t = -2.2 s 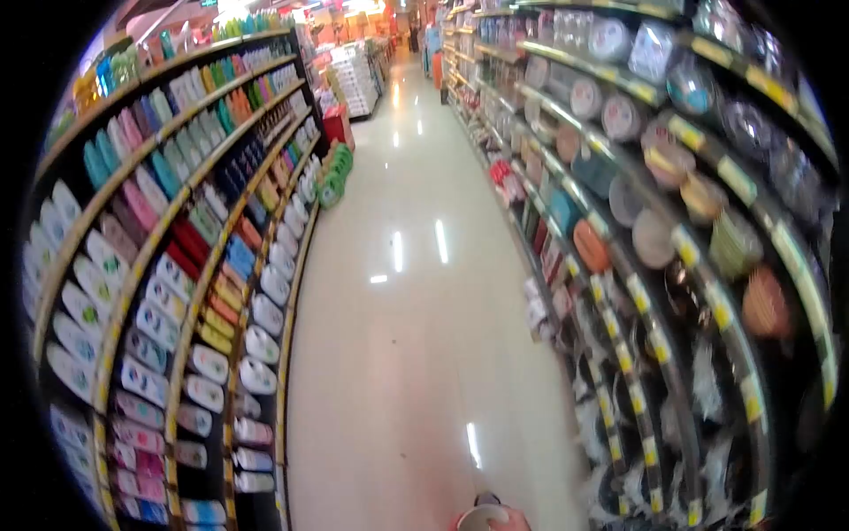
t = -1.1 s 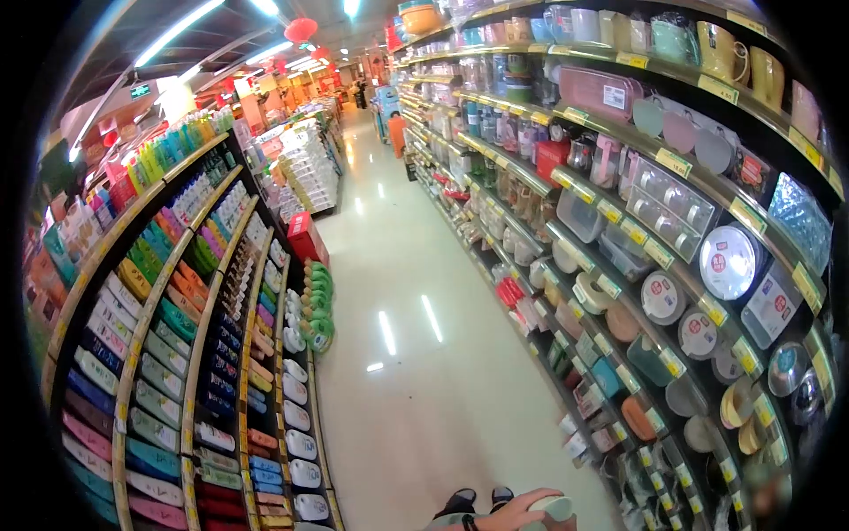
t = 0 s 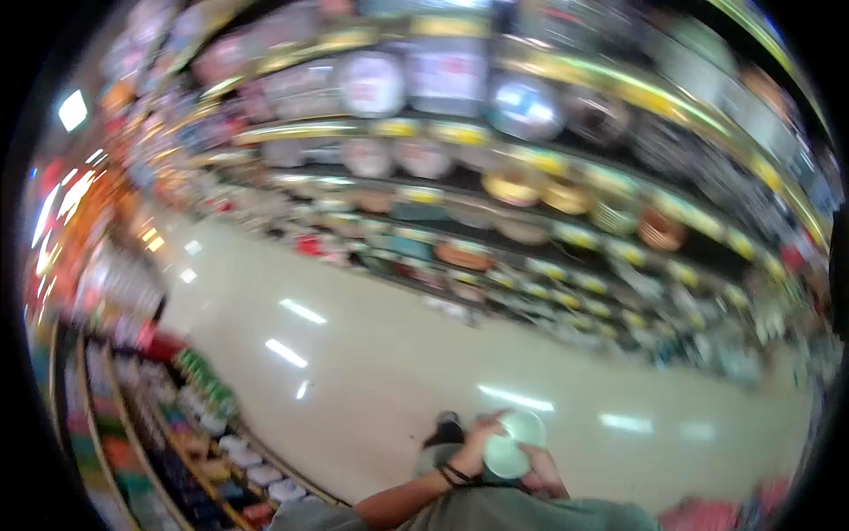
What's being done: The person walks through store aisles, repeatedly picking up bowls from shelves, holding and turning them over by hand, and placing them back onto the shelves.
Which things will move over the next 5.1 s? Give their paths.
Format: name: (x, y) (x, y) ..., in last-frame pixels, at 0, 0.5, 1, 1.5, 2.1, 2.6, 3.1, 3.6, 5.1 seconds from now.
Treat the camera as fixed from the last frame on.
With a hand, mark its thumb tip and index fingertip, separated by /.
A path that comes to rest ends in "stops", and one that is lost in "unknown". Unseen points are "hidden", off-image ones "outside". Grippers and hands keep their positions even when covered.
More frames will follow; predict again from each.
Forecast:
pale green bowl: (513, 442) (567, 414) (623, 271) (623, 215) (632, 208) (624, 211) (626, 208) (629, 218) hidden
left hand: (502, 430)/(516, 415) (556, 398)/(570, 392) (599, 257)/(606, 259) (585, 204)/(589, 206) (601, 191)/(604, 193) (605, 199)/(599, 192) (610, 216)/(599, 203) (543, 487)/(545, 477) (778, 466)/(775, 465)
right hand: (521, 443)/(513, 439) (586, 417)/(573, 412) (654, 261)/(640, 264) (649, 233)/(655, 211) (645, 224)/(655, 209) (645, 207)/(637, 205) (647, 209)/(645, 200) (648, 396)/(642, 394) unknown

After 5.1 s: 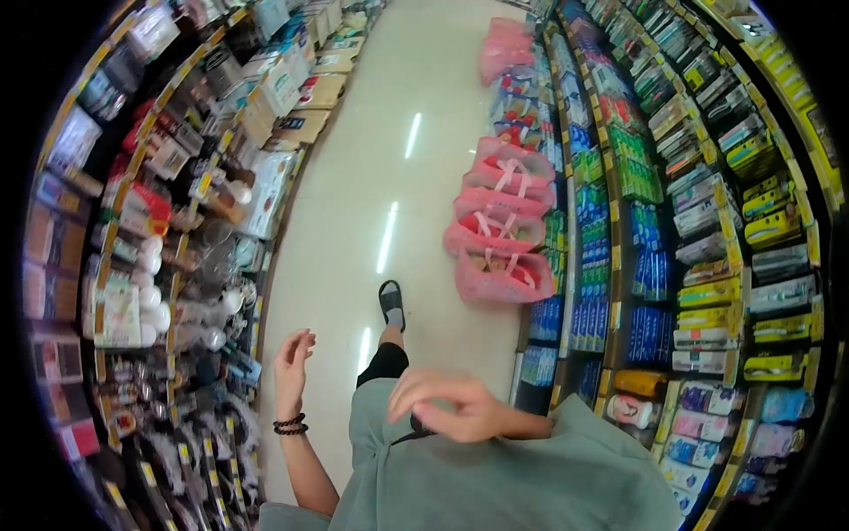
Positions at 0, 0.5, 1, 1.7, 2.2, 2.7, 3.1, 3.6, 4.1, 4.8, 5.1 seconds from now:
left hand: (305, 339)/(310, 333) (392, 64)/(399, 65) outside outside outside outside outside outside outside outside outside
right hand: (417, 408)/(402, 416) (491, 96)/(478, 98) outside outside outside outside outside outside outside outside outside

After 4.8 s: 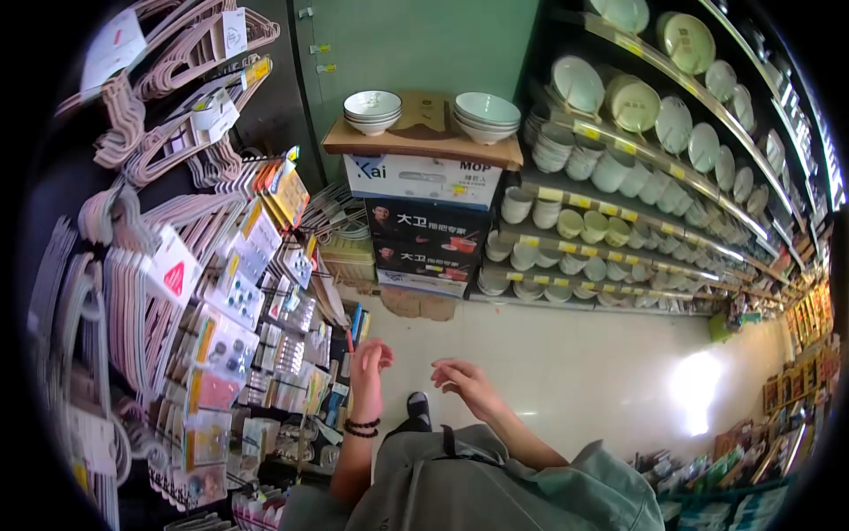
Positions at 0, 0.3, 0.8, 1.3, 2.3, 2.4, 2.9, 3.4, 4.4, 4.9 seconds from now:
white dark-rimmed bowls with a printed motif: (371, 106) (371, 106) (371, 106) (371, 108) (352, 284) (373, 330) (506, 481) outside outside hidden
left hand: (377, 350)/(384, 347) (382, 249)/(384, 242) (360, 123)/(354, 121) (360, 106)/(346, 104) (385, 311)/(355, 321) (413, 367)/(380, 380) (566, 500)/(535, 513) outside unknown
right hand: (448, 368)/(436, 368) (425, 259)/(416, 259) (406, 126)/(407, 121) (397, 101)/(402, 95) (360, 237)/(348, 262) (365, 283)/(357, 311) (462, 493)/(483, 494) outside unknown

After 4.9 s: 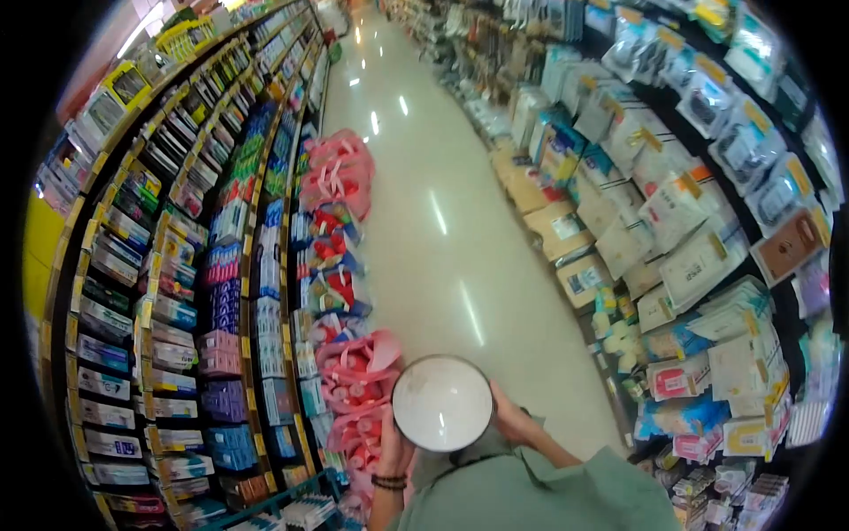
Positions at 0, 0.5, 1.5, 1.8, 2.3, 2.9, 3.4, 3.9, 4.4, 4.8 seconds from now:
white dark-rimmed bowls with a printed motif: (442, 402) (418, 279) (383, 118) (379, 83) (387, 60) (385, 42) (394, 26) (400, 21) (397, 11) (412, 2)
left hand: (389, 404)/(412, 389) (373, 263)/(394, 261) (358, 109)/(371, 113) (357, 75)/(369, 78) (367, 56)/(378, 57) (370, 40)/(378, 41) (381, 24)/(387, 26) (387, 20)/(389, 23) (387, 11)/(389, 12) (401, 2)/(403, 3)
right hand: (489, 379)/(463, 384) (460, 259)/(448, 273) (403, 102)/(396, 112) (396, 71)/(387, 81) (402, 51)/(395, 57) (399, 33)/(392, 38) (406, 20)/(400, 24) (409, 15)/(406, 19) (404, 6)/(403, 9) outside/(416, 1)

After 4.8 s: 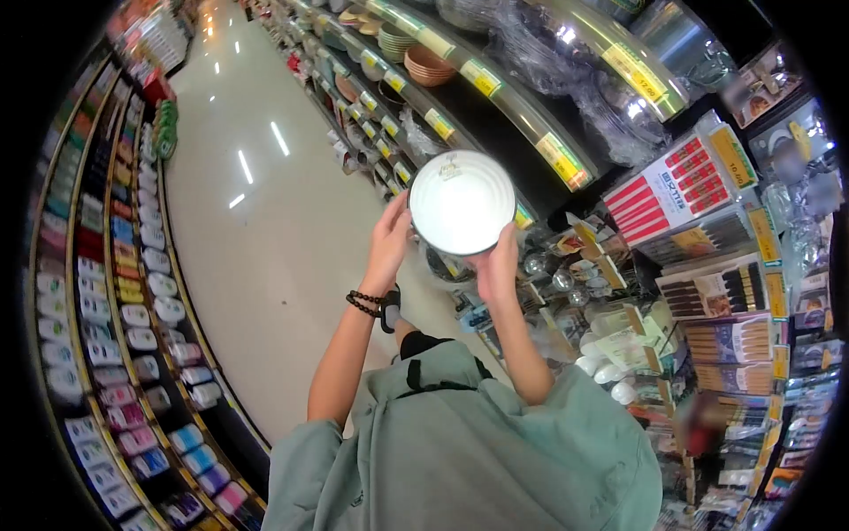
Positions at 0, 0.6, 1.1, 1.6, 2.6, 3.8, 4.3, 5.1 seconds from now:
white dark-rimmed bowls with a printed motif: (462, 202) (475, 112) (467, 105) (461, 97) hidden hidden hidden hidden
left hand: (407, 212)/(406, 193) (448, 93)/(447, 83) (434, 105)/(443, 89) (365, 145)/(379, 139) (395, 426)/(398, 432) outside outside outside
right hand: (513, 222)/(494, 209) (510, 117)/(497, 116) (496, 111)/(489, 109) (483, 115)/(480, 119) (367, 465)/(369, 453) outside outside outside

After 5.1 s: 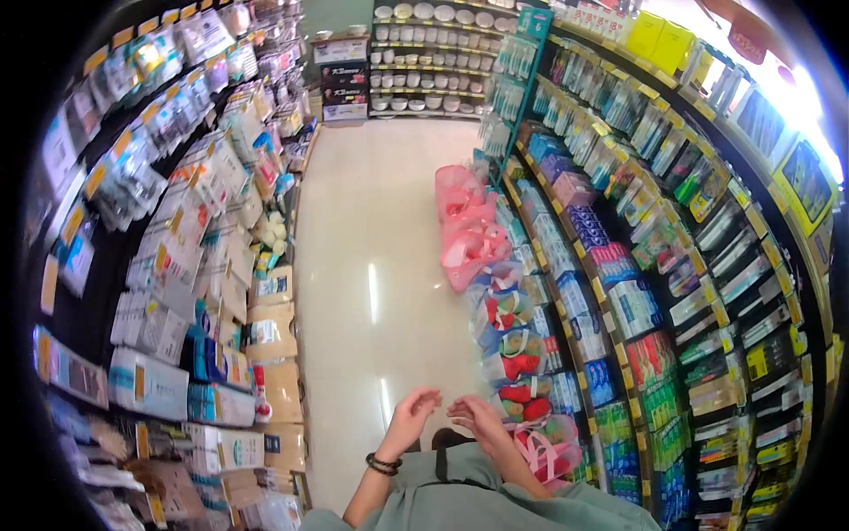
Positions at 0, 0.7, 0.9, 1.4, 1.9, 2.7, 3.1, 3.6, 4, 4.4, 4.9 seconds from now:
left hand: (429, 405)/(434, 395) (399, 204)/(403, 201) (394, 173)/(397, 172) (377, 129)/(380, 129) (368, 94)/(370, 95) (359, 66)/(360, 67) (355, 57)/(357, 58) (351, 51)/(352, 51) (345, 43)/(346, 44) (337, 39)/(338, 41) (323, 31)/(321, 31)
right hand: (467, 399)/(456, 402) (424, 204)/(414, 206) (416, 172)/(407, 173) (394, 126)/(389, 129) (380, 100)/(376, 103) (370, 71)/(367, 73) (368, 61)/(365, 63) (358, 51)/(356, 53) (354, 43)/(351, 44) (346, 37)/(344, 37) (334, 28)/(336, 28)

